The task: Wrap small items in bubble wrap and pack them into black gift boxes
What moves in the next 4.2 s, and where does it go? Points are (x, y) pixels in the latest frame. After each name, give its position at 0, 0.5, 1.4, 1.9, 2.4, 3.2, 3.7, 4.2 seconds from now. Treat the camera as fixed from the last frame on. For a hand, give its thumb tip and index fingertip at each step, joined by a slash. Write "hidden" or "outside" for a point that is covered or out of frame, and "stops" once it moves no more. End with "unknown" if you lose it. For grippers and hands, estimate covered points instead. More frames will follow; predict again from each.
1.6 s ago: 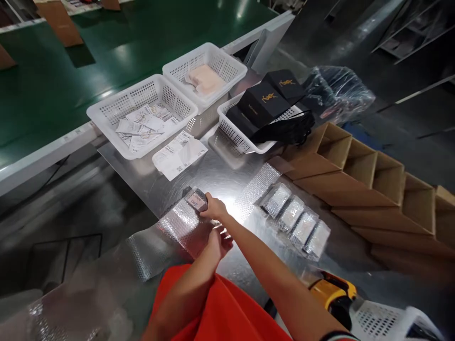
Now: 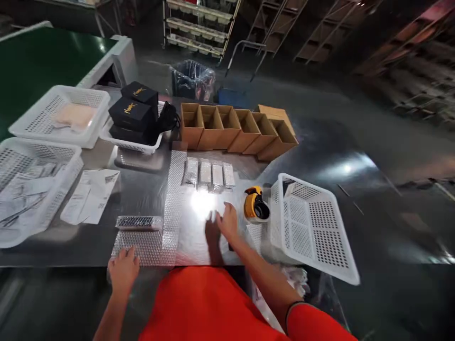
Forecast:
long bubble wrap sheet: (142, 248) (144, 251) (115, 300) (111, 303) (109, 303) (128, 284) (113, 318) (100, 337)
black utility knife: (231, 237) (232, 222) (126, 242) (126, 243) (134, 243) (211, 219) (227, 225) (227, 225)
left hand: (134, 256)/(135, 248) (134, 253)/(130, 242) (131, 261)/(123, 245) (130, 261)/(123, 245) (133, 256)/(123, 245) (137, 250)/(130, 240) (141, 239)/(142, 237) (140, 227)/(141, 232)
right hand: (218, 212)/(221, 203) (229, 227)/(227, 226) (137, 243)/(138, 240) (138, 244)/(138, 242) (147, 246)/(146, 240) (216, 228)/(215, 223) (144, 228)/(137, 218) (144, 224)/(139, 220)

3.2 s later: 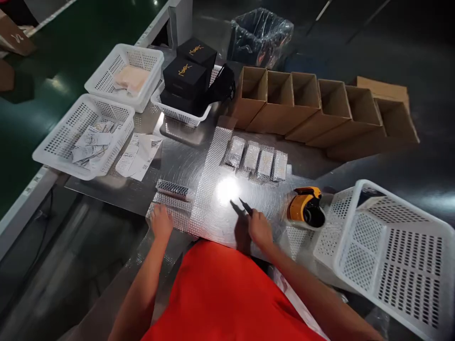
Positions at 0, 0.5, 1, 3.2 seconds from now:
small dark product box with white label (first): (173, 189) (168, 187) (169, 187) (241, 217)
long bubble wrap sheet: (160, 237) (147, 256) (138, 265) hidden
black utility knife: (247, 207) (265, 217) stops
yellow tape dispenser: (306, 208) (306, 208) (306, 208) (268, 246)
left hand: (170, 213)/(165, 203) (174, 205)/(175, 204) (174, 195)/(175, 199) (257, 222)/(243, 212)
right hand: (250, 218)/(249, 213) (178, 196)/(174, 186) (179, 193)/(175, 188) (312, 253)/(293, 254)

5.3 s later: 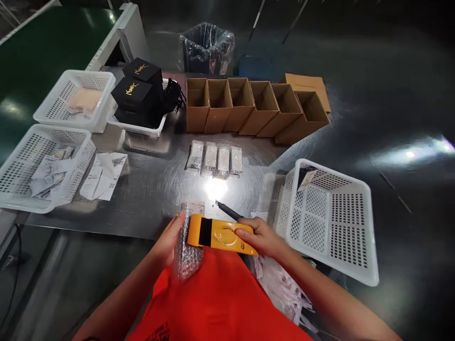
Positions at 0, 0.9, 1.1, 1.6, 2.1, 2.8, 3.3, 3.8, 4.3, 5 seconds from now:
small dark product box with white label (first): hidden (175, 231) (173, 231) (184, 223) (185, 214) (182, 217) (187, 211) (182, 211) (177, 211) (191, 205)
yellow tape dispenser: (220, 235) (227, 233) (224, 236) (220, 228) (214, 227) (219, 222) (213, 218) (215, 219) (211, 216) (243, 196)
right hand: (232, 232)/(248, 242) (238, 227)/(249, 233) (240, 230)/(246, 231) (239, 221)/(235, 223) (231, 220)/(237, 224) (233, 217)/(239, 220) (227, 212)/(233, 218) (227, 214)/(234, 218) (213, 211)/(226, 217) (245, 191)/(253, 198)

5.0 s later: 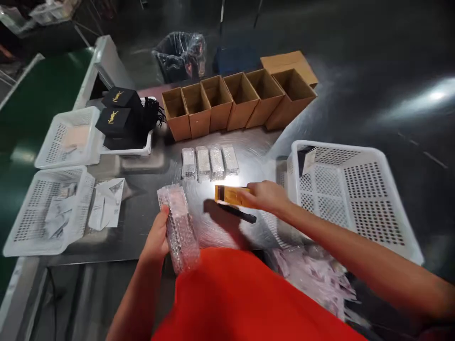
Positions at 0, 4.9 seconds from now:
small dark product box with white label (first): (178, 223) (234, 153)
right hand: (235, 190)/(246, 195) (147, 140)/(151, 138)

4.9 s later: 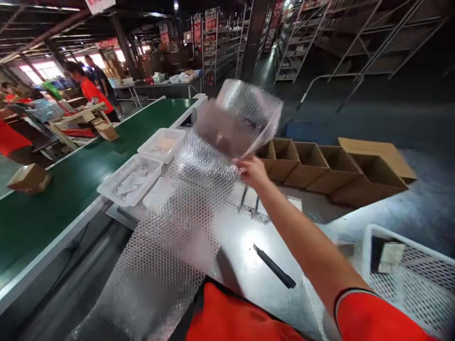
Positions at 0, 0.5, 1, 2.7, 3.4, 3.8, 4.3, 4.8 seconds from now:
long bubble wrap sheet: (178, 227) (187, 229) (193, 229) (197, 226) stops
black utility knife: (274, 266) (274, 266) hidden (218, 206) (218, 207) (218, 207) (212, 220) (242, 252)

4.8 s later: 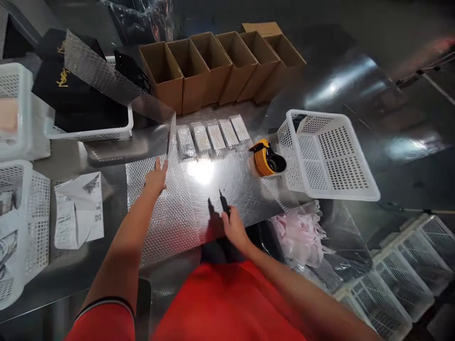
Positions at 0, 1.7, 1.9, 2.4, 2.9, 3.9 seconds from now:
long bubble wrap sheet: (164, 210) (164, 214) (162, 220) (161, 232) (163, 232) (162, 228)
black utility knife: (225, 205) (255, 179) stops
small dark product box with white label (second): (299, 122) hidden (194, 165) (139, 179) stops
left hand: (165, 187)/(165, 162) (168, 207)/(151, 196) (163, 206)/(149, 198) (160, 204)/(140, 195) (160, 204)/(140, 195) (156, 202)/(139, 189)

